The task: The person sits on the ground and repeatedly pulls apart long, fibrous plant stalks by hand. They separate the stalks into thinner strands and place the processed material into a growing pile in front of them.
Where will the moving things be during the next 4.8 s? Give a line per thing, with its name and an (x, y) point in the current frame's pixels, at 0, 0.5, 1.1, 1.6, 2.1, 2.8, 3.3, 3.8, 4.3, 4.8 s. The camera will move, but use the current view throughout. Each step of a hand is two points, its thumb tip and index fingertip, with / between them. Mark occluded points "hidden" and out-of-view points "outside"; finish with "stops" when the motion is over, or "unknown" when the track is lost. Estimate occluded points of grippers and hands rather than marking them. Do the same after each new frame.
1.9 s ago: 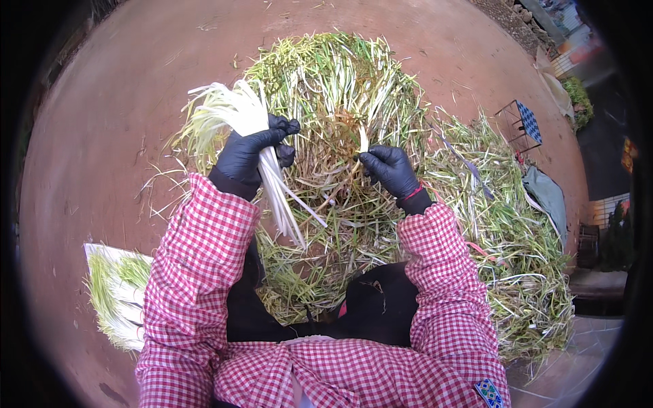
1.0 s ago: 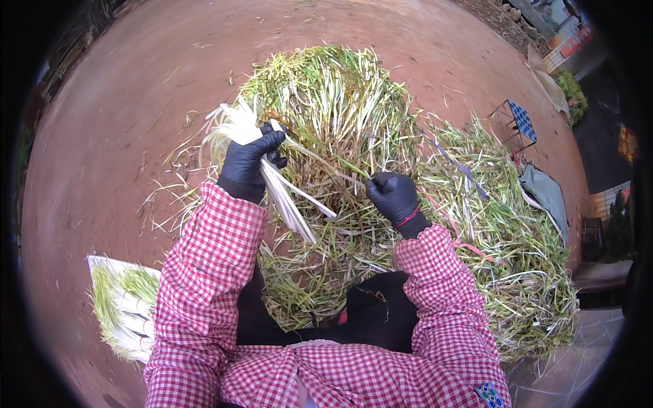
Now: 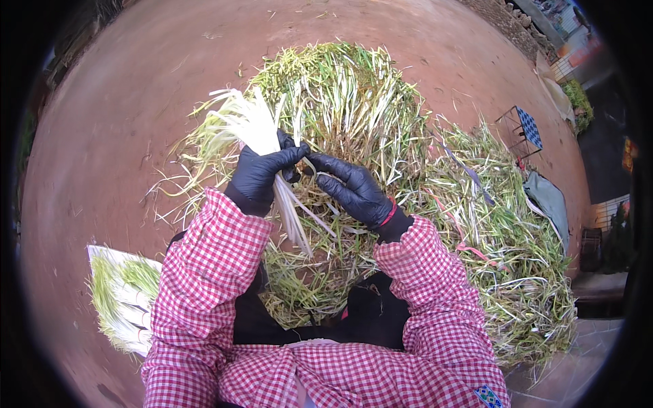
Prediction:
bundle of peeled white stalks: (265, 148) (259, 162) (226, 134) (254, 146) (267, 143) (314, 142) (322, 145) (321, 148) (320, 150) (288, 138)
leafy plant stalk: (307, 162) (293, 172) hidden hidden hidden hidden hidden hidden hidden hidden
leafy plant stalk: hidden hidden hidden hidden hidden (351, 151) (414, 129) (351, 154) (347, 155) (324, 149)
left hand: (304, 149)/(291, 144) (269, 136)/(275, 143) (214, 101)/(230, 94) (253, 106)/(270, 94) (270, 110)/(284, 99) (346, 150)/(337, 141) (352, 157)/(345, 150) (349, 162)/(345, 150) (352, 161)/(343, 153) (322, 137)/(305, 131)
right hand: (326, 184)/(318, 164) (314, 200)/(308, 190) (346, 130)/(352, 133) (387, 208)/(388, 202) (353, 142)/(352, 142) (355, 165)/(353, 155) (407, 141)/(405, 137) (351, 171)/(352, 169) (353, 174)/(353, 172) (390, 182)/(395, 183)

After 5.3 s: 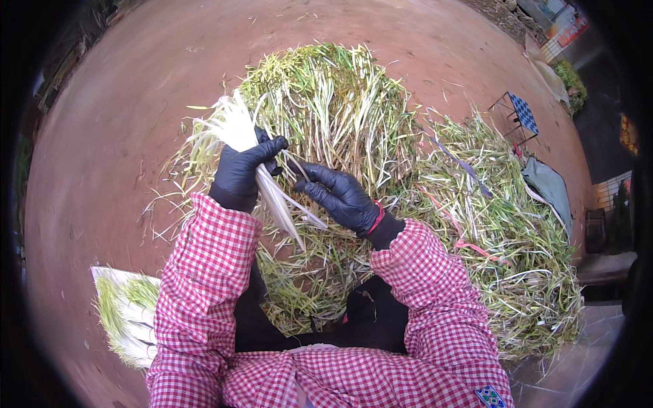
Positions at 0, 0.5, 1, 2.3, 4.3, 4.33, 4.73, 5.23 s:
bundle of peeled white stalks: (251, 156) (250, 163) (229, 154) (294, 157) (267, 164) (264, 163) (232, 156) (278, 168)
leafy plant stalk: (295, 162) (283, 167) (268, 149) hidden hidden hidden hidden hidden
leafy plant stalk: hidden hidden (364, 123) (388, 142) (321, 167) (323, 169) (295, 150) (309, 177)
left hand: (280, 141)/(265, 139) (255, 141)/(262, 140) (219, 121)/(233, 112) (313, 136)/(315, 129) (272, 134)/(281, 133) (265, 133)/(273, 131) (237, 123)/(243, 120) (292, 147)/(292, 143)
right hand: (312, 193)/(301, 175) (306, 186)/(299, 188) (354, 140)/(366, 137) (396, 173)/(385, 152) (360, 207)/(348, 201) (368, 207)/(356, 203) (401, 197)/(401, 180) (324, 194)/(322, 199)

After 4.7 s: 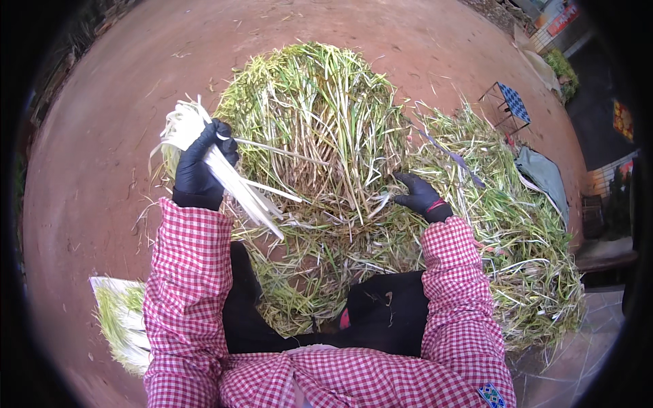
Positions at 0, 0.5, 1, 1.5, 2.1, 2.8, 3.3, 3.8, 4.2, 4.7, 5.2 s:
bundle of peeled white stalks: (214, 159) (260, 169) (233, 166) (278, 161) (262, 149) (274, 154) (276, 165) (245, 164) (194, 160) (237, 164) (181, 153)
leafy plant stalk: (276, 150) (292, 176) (276, 171) hidden hidden hidden hidden hidden hidden hidden hidden
leafy plant stalk: hidden hidden (352, 142) (320, 168) (379, 170) (311, 166) (396, 151) (288, 171) (258, 155) (283, 164) (238, 116)
left hand: (217, 127)/(223, 124) (273, 147)/(273, 144) (235, 139)/(243, 122) (305, 159)/(300, 151) (291, 151)/(287, 134) (306, 156)/(298, 146) (297, 178)/(296, 158) (250, 137)/(258, 138) (189, 126)/(194, 124) (237, 133)/(244, 132) (154, 129)/(160, 120)
right hand: (389, 192)/(388, 174) (308, 192)/(307, 198) (343, 164)/(350, 159) (324, 184)/(323, 174) (388, 152)/(381, 151) (359, 194)/(366, 186) (421, 126)/(412, 127) (321, 202)/(310, 183) (366, 201)/(368, 182) (304, 179)/(304, 177) (358, 155)/(365, 154)

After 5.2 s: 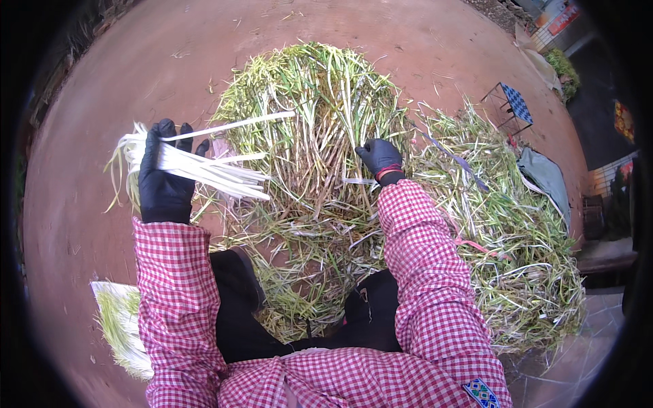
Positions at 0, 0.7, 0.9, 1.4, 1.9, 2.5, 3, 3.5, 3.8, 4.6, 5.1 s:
bundle of peeled white stalks: (180, 163) (271, 169) (303, 169) (280, 153) (285, 162) (296, 175) (262, 171) (202, 150) (233, 147) (180, 161) (199, 168)
leafy plant stalk: (356, 135) (359, 168) (339, 187) (319, 157) (317, 167) (329, 168) (301, 180) hidden hidden hidden hidden
leafy plant stalk: hidden hidden hidden hidden hidden hidden hidden hidden hidden (319, 113) (435, 124)
left hand: (150, 139)/(157, 129) (292, 157)/(292, 143) (333, 171)/(325, 162) (314, 150)/(306, 144) (319, 162)/(310, 150) (318, 177)/(316, 158) (266, 147)/(275, 147) (165, 126)/(171, 125) (196, 124)/(203, 115) (155, 134)/(163, 119) (182, 137)/(192, 120)
right hand: (362, 160)/(369, 158) (359, 194)/(353, 167) (345, 216)/(338, 197) (402, 179)/(408, 182) (379, 186)/(390, 189) (345, 183)/(339, 179) (327, 214)/(319, 204) (386, 178)/(388, 153) (350, 128)/(308, 124) (317, 125)/(321, 121) (421, 142)/(415, 112)

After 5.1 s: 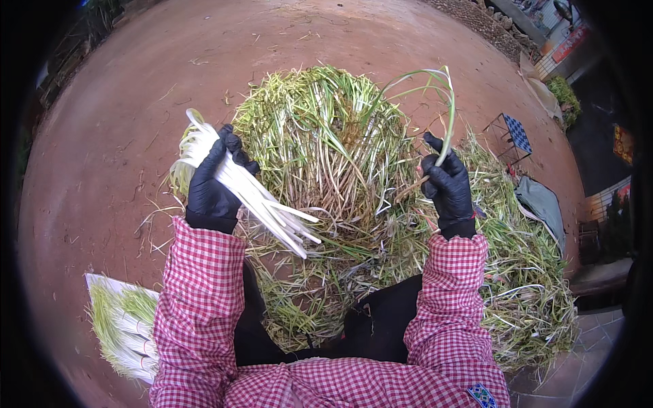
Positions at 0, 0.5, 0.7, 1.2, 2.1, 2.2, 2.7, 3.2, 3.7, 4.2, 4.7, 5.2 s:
bundle of peeled white stalks: (231, 175) (304, 186) (315, 192) (310, 188) (296, 199) (286, 198) (308, 209) (246, 190) (199, 185) (223, 182) (302, 202) (324, 200)
leafy plant stalk: (443, 155) (342, 204) (345, 208) (339, 204) (409, 182) (414, 183) (367, 172) (294, 197) (239, 149) hidden hidden hidden
leafy plant stalk: hidden hidden hidden hidden hidden hidden hidden hidden hidden (400, 129) (390, 206) (354, 210)
left hand: (218, 144)/(227, 129) (332, 187)/(326, 177) (343, 200)/(336, 189) (337, 194)/(332, 183) (316, 217)/(313, 202) (311, 214)/(309, 197) (333, 215)/(333, 213) (252, 161)/(259, 161) (184, 153)/(193, 142) (212, 153)/(224, 132) (324, 187)/(324, 179) (351, 205)/(343, 195)
right hand: (430, 170)/(426, 144) (351, 239)/(346, 215) (350, 227)/(345, 218) (369, 200)/(364, 191) (436, 169)/(423, 164) (439, 168)/(425, 162) (414, 159)/(414, 139) (377, 228)/(364, 223) (389, 188)/(391, 175) (394, 141)/(390, 136) (392, 210)/(381, 198) (363, 217)/(360, 218)

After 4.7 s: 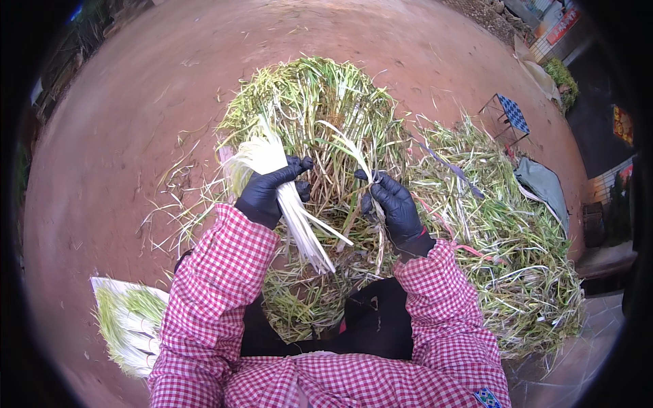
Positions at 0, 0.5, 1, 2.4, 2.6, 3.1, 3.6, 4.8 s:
bundle of peeled white stalks: (281, 184) (302, 180) (291, 177) (209, 179) (202, 178) (220, 176) (206, 172) (300, 179)
leafy plant stalk: (371, 184) (334, 189) (328, 185) (274, 178) (261, 183) (252, 194) hidden hidden
leafy plant stalk: hidden hidden hidden hidden hidden hidden (346, 174) (348, 192)
left hand: (299, 167)/(302, 160) (328, 184)/(322, 174) (318, 189)/(313, 174) (203, 147)/(210, 148) (197, 147)/(205, 148) (224, 151)/(232, 147) (194, 141)/(208, 134) (326, 176)/(320, 162)
right hand: (374, 188)/(362, 176) (345, 196)/(342, 197) (347, 190)/(344, 181) (369, 213)/(361, 215) (360, 217)/(359, 195) (319, 187)/(321, 179) (343, 185)/(349, 187) (355, 213)/(349, 190)

